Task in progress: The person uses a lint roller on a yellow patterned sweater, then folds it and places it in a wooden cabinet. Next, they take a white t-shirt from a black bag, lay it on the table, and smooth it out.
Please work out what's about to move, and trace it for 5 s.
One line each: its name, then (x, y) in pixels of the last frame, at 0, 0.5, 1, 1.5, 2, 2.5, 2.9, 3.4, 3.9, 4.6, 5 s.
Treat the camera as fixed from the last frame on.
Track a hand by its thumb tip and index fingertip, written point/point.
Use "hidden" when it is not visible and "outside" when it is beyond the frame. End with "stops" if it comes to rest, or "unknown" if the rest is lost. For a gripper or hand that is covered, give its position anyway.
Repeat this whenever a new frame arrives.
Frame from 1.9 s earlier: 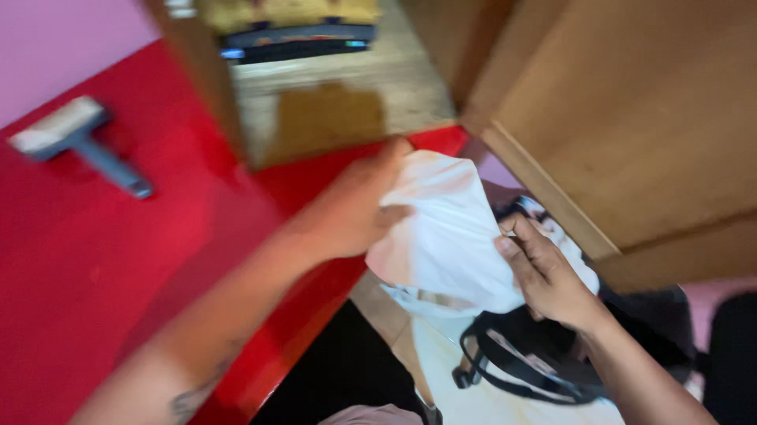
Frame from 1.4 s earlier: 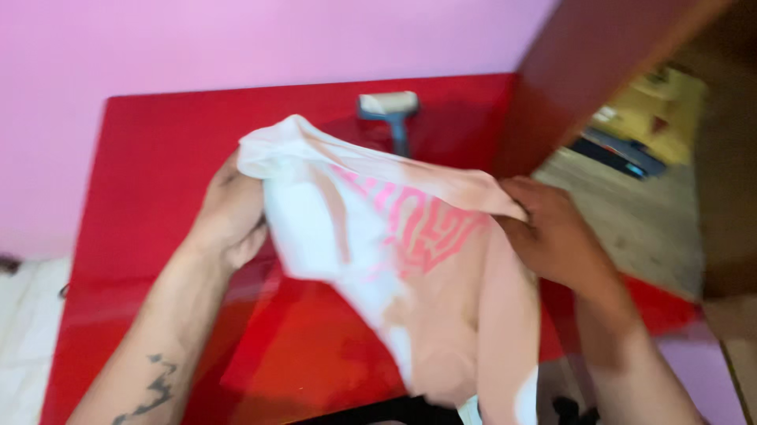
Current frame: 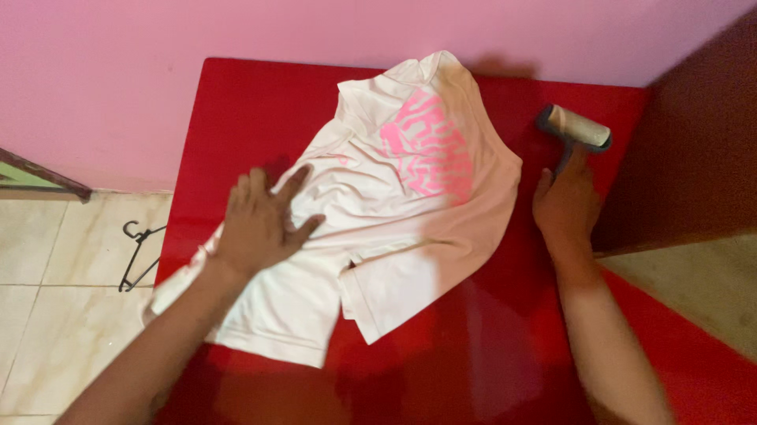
white t-shirt with pink print: (361, 213) (332, 193) (323, 199) (358, 204) (343, 203) (318, 221) (316, 232) (321, 233) (318, 240) (62, 323) outside
blue-handled lint roller: (572, 144) (554, 158) stops
left hand: (316, 219)/(300, 170) (322, 309)/(324, 259) (403, 354)/(421, 316) (235, 265)/(214, 220) (181, 250)/(177, 218) (141, 316)/(143, 313) (115, 345)/(111, 343) (97, 345)/(94, 340) (116, 352)/(114, 340) outside outside
right hand: (545, 171)/(581, 144) (405, 303)/(402, 283) (440, 325)/(423, 298) (462, 302)/(461, 275) (416, 264)/(403, 252) (424, 271)/(417, 259) (421, 296)/(410, 287) (446, 269)/(440, 262) (445, 256)/(435, 251) (79, 183)/(96, 168) outside

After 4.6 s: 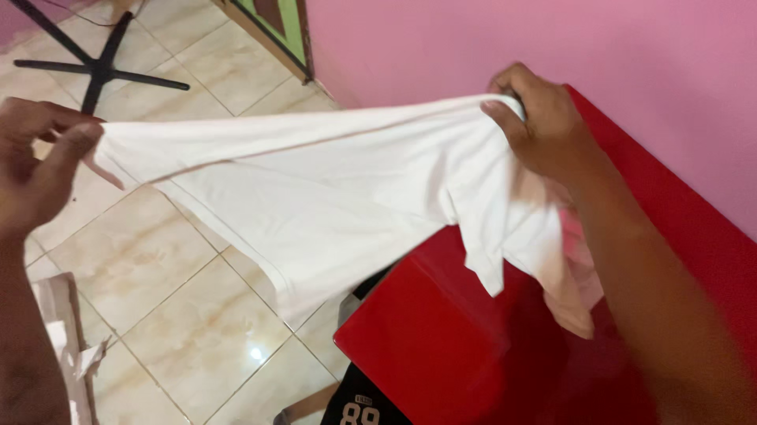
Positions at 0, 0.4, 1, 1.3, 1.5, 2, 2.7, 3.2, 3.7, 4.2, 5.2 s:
white t-shirt with pink print: (378, 189) (279, 135) (297, 150) (322, 154) (323, 161) (325, 142) (317, 146) (441, 26) (583, 303) (548, 342) (550, 320)
left hand: (93, 131)/(95, 135) (46, 127)/(52, 126) (135, 121)/(138, 118) (156, 146)/(159, 139) (157, 138)/(167, 127) (158, 111)/(161, 102) (95, 80)/(104, 60) outside (385, 301)/(409, 295) (335, 313)/(346, 306) (540, 164)/(587, 153)
right hand: (485, 107)/(496, 102) (440, 14)/(439, 16) (434, 93)/(433, 87) (442, 94)/(443, 89) (445, 91)/(446, 89) (450, 93)/(453, 90) (469, 134)/(465, 123) outside outside outside (712, 275)/(712, 252)

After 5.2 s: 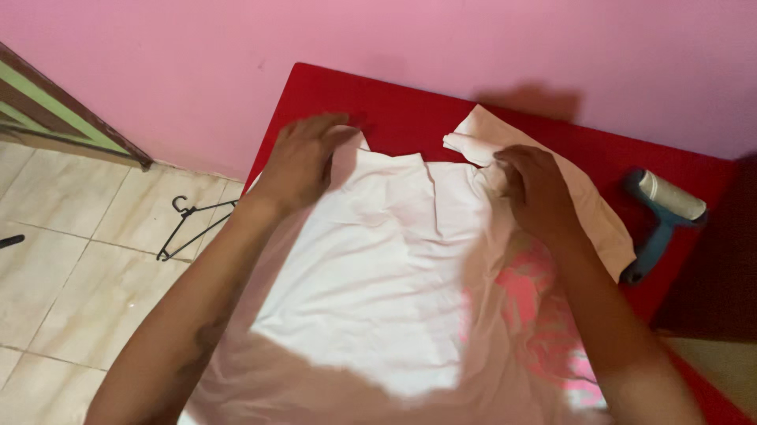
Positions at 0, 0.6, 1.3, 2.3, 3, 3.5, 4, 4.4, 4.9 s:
white t-shirt with pink print: (414, 283) (409, 265) (405, 275) (405, 284) (411, 260) (419, 261) (416, 261) (407, 262) (422, 247)
left hand: (328, 161)/(357, 133) (281, 94)/(286, 105) (312, 207)/(316, 183) (309, 151)/(308, 126) (289, 94)/(295, 88) (293, 96)/(296, 88) (326, 115)/(327, 104) (352, 134)/(343, 96) (306, 199)/(290, 187)
right hand: (510, 177)/(501, 159) (527, 164)/(545, 138) (479, 258)/(470, 244) (499, 222)/(499, 213) (519, 159)/(517, 150) (556, 163)/(559, 141) (527, 172)/(524, 139) (436, 170)/(456, 129) (334, 97)/(339, 95)

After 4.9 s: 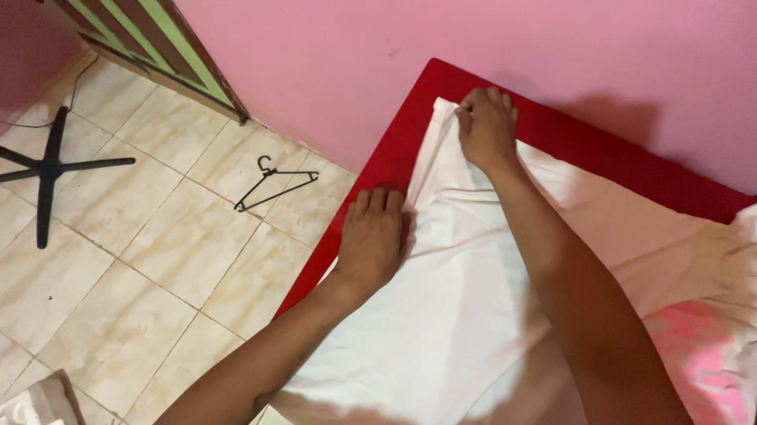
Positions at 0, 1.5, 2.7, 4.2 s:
white t-shirt with pink print: (520, 301) (509, 295) (494, 318) (495, 300)
left hand: (414, 219)/(401, 203) (381, 256)/(371, 250) (295, 341)/(297, 319) (351, 344)/(331, 292)
right hand: (460, 109)/(465, 108) (479, 64)/(473, 63) (397, 230)/(393, 222) (418, 169)/(401, 152)

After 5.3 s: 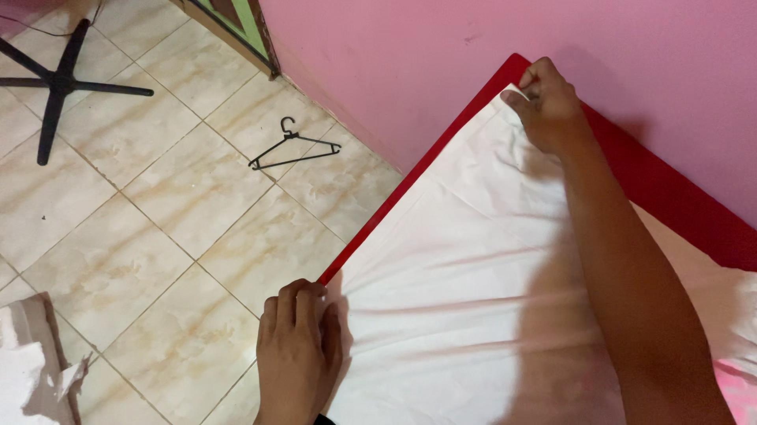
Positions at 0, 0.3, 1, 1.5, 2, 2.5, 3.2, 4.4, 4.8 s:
white t-shirt with pink print: (544, 307) (543, 306) (572, 328) (531, 309) (566, 317) (581, 327) (547, 313) (571, 317) (575, 314)
left hand: (329, 313)/(322, 291) (329, 316)/(317, 280) (410, 404)/(394, 284) (535, 175)/(538, 125) (552, 162)/(553, 105) (603, 205)/(603, 152) (662, 233)/(667, 201) (585, 114)/(585, 104) (589, 182)/(592, 120)
right hand: (504, 96)/(523, 89) (515, 103)/(517, 82) (530, 108)/(557, 70) (663, 268)/(706, 233) (739, 318)/outside outside (738, 294)/outside (650, 246)/(675, 206) (588, 295)/(643, 240)

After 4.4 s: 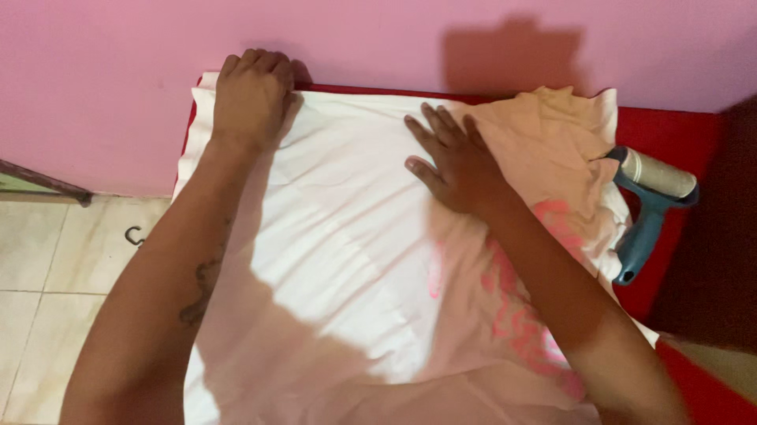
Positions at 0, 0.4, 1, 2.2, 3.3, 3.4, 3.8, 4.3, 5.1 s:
white t-shirt with pink print: (402, 260) (395, 258) (393, 249) (379, 259) (346, 262) (347, 266) (320, 279) (370, 274) (413, 277)
left hand: (293, 94)/(287, 86) (335, 146)/(308, 93) (302, 404)/(306, 356) (181, 328)/(157, 312) (129, 423)/(114, 392) outside/(119, 400) outside/(132, 376) outside/(307, 399) outside/(361, 380)
right hand: (409, 166)/(411, 122) (384, 240)/(394, 168) (396, 397)/(403, 370) (398, 246)/(391, 208) (226, 152)/(219, 127) (227, 136)/(223, 105) (254, 145)/(245, 103) (412, 232)/(411, 181) outside

